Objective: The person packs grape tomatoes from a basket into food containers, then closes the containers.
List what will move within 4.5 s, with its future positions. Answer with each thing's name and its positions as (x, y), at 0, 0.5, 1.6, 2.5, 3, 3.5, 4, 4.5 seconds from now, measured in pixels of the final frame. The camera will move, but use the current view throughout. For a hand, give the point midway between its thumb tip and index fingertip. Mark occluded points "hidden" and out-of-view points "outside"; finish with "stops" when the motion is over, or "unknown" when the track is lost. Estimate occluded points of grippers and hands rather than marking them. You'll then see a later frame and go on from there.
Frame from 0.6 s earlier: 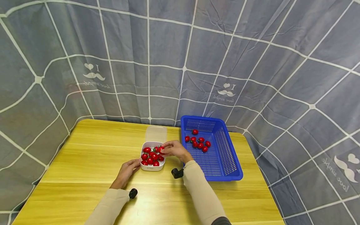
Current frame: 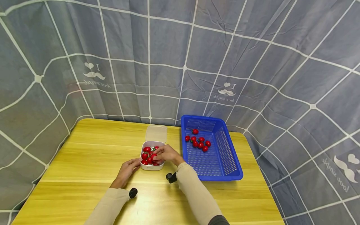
red grape tomato: (205, 149) (205, 149) hidden (204, 149) (203, 146) (202, 144) (194, 140) (188, 137)
right hand: (151, 158) (156, 154) (193, 139) (203, 146) unknown

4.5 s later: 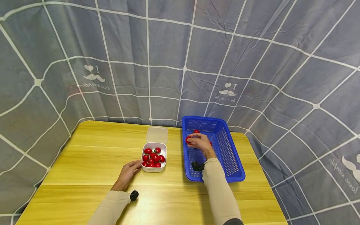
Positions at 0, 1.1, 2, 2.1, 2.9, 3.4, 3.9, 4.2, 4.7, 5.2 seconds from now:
red grape tomato: (188, 139) (163, 147) (161, 152) stops
red grape tomato: (196, 145) (196, 145) (196, 145) (196, 145) (196, 145) (194, 146) (191, 148) (189, 150) (189, 146) (189, 139)
right hand: (186, 139) (159, 148) (166, 141) (170, 138) (194, 142) (191, 146) (189, 151) (186, 153) (187, 146) (187, 139)

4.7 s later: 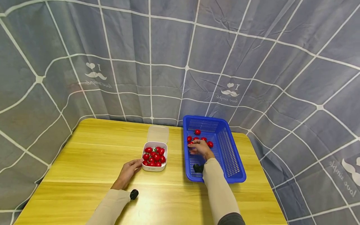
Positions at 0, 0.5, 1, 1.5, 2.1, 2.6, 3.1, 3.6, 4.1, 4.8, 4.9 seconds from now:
red grape tomato: (190, 146) (190, 139) (177, 140) (158, 148) (146, 157) stops
right hand: (188, 145) (188, 139) (174, 139) (155, 149) (146, 155) (161, 144) (183, 137) (196, 139) (201, 142) (200, 150) (199, 150)

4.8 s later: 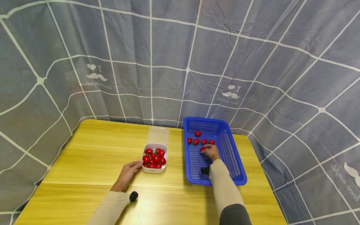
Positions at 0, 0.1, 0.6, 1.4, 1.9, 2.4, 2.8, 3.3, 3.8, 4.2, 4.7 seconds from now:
red grape tomato: (203, 149) (203, 150) (199, 148) (191, 142) (179, 144) (167, 150) (164, 155) (163, 160) (162, 163) stops
right hand: (200, 151) (200, 152) (196, 149) (188, 142) (176, 144) (164, 151) (161, 155) (161, 158) (170, 148) (186, 139) (196, 139)

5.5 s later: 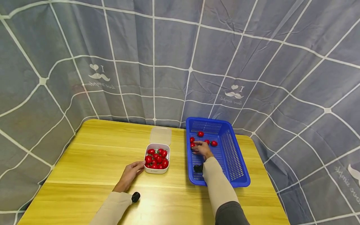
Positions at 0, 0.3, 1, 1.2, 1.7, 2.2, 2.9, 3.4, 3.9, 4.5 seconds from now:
red grape tomato: (193, 146) (192, 147) (194, 141) (193, 140) (187, 138) (166, 145) (156, 151) stops
right hand: (190, 146) (189, 147) (190, 142) (191, 140) (184, 138) (164, 145) (156, 149) (172, 138) (191, 130) (193, 138)

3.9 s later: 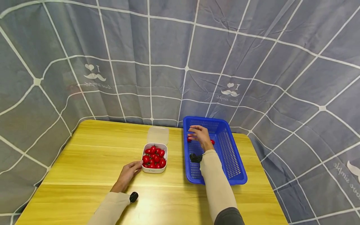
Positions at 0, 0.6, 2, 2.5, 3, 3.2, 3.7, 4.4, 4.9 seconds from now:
red grape tomato: (190, 139) (190, 139) (192, 141) (192, 140) (184, 141) (177, 143) (161, 148) (149, 151) (147, 152)
right hand: (188, 129) (190, 137) (190, 139) (189, 137) (182, 139) (175, 141) (157, 146) (148, 148) (161, 140)

